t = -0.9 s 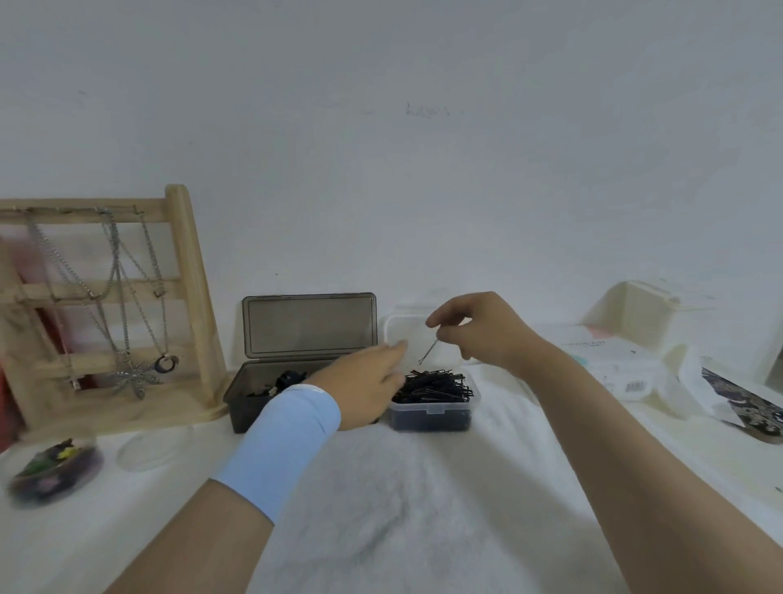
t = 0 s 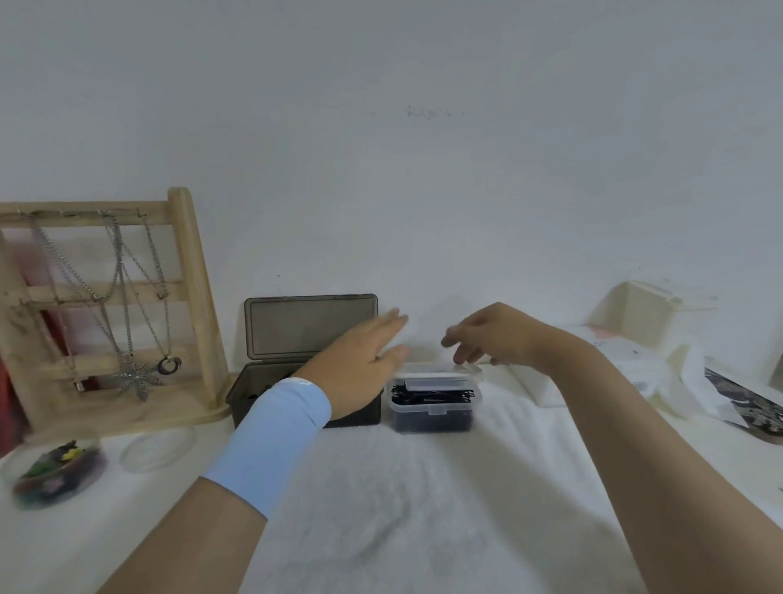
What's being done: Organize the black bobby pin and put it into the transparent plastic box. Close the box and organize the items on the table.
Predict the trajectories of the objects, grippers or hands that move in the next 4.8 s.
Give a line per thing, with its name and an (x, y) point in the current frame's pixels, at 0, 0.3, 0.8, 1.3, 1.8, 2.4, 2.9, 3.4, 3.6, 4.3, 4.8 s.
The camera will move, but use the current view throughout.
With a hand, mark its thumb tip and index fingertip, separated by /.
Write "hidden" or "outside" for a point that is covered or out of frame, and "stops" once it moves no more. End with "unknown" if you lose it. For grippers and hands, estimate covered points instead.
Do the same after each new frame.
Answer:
transparent plastic box of bobby pins: (432, 403) (437, 404) (429, 402) (427, 405) (427, 405) (427, 405) (418, 390) (401, 374) (411, 375) stops
dark gray hinged box: (303, 392) (303, 392) (303, 392) (303, 392) (297, 395) (310, 394) (298, 386) (297, 380) (282, 384) (289, 382) (289, 382)
small round clear container of colorful hair accessories: (55, 470) (55, 470) (55, 470) (55, 470) (55, 470) (55, 470) (55, 470) (55, 470) (55, 470) (71, 460) (269, 453)
round clear plastic lid: (158, 449) (158, 449) (158, 449) (158, 449) (158, 449) (158, 449) (158, 449) (158, 449) (158, 449) (157, 447) (302, 406)
left hand: (405, 346)/(408, 311) (424, 398)/(423, 367) (424, 410)/(419, 385) (351, 339)/(359, 319) (273, 305)/(279, 274) (279, 401)/(302, 374) (312, 392)/(341, 361) (312, 395)/(330, 352) (261, 392)/(272, 371) (97, 459)/(78, 429) (293, 475)/(286, 410)
right hand: (448, 332)/(445, 350) (436, 387)/(432, 378) (433, 415)/(437, 383) (412, 340)/(407, 329) (367, 313)/(353, 300) (342, 394)/(345, 378) (430, 401)/(408, 373) (406, 388)/(393, 349) (323, 373)/(297, 356) (133, 463)/(167, 426) (272, 437)/(299, 396)

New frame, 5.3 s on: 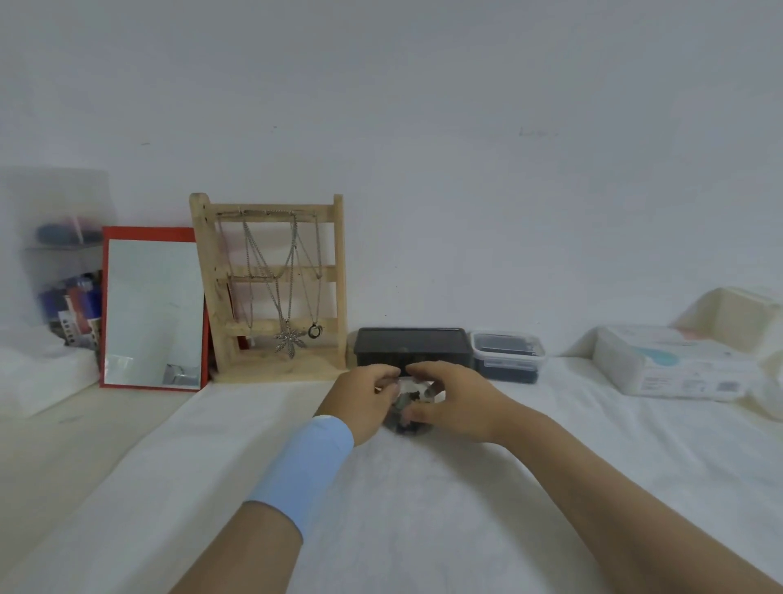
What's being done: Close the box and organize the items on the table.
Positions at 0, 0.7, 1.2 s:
small round clear container of colorful hair accessories: (410, 410) (415, 406) (549, 338)
round clear plastic lid: (416, 391) (415, 392) (544, 328)
left hand: (393, 380)/(399, 365) (407, 381)/(405, 368) (492, 356)/(493, 336)
right hand: (401, 409)/(404, 363) (401, 419)/(412, 365) (535, 333)/(567, 310)

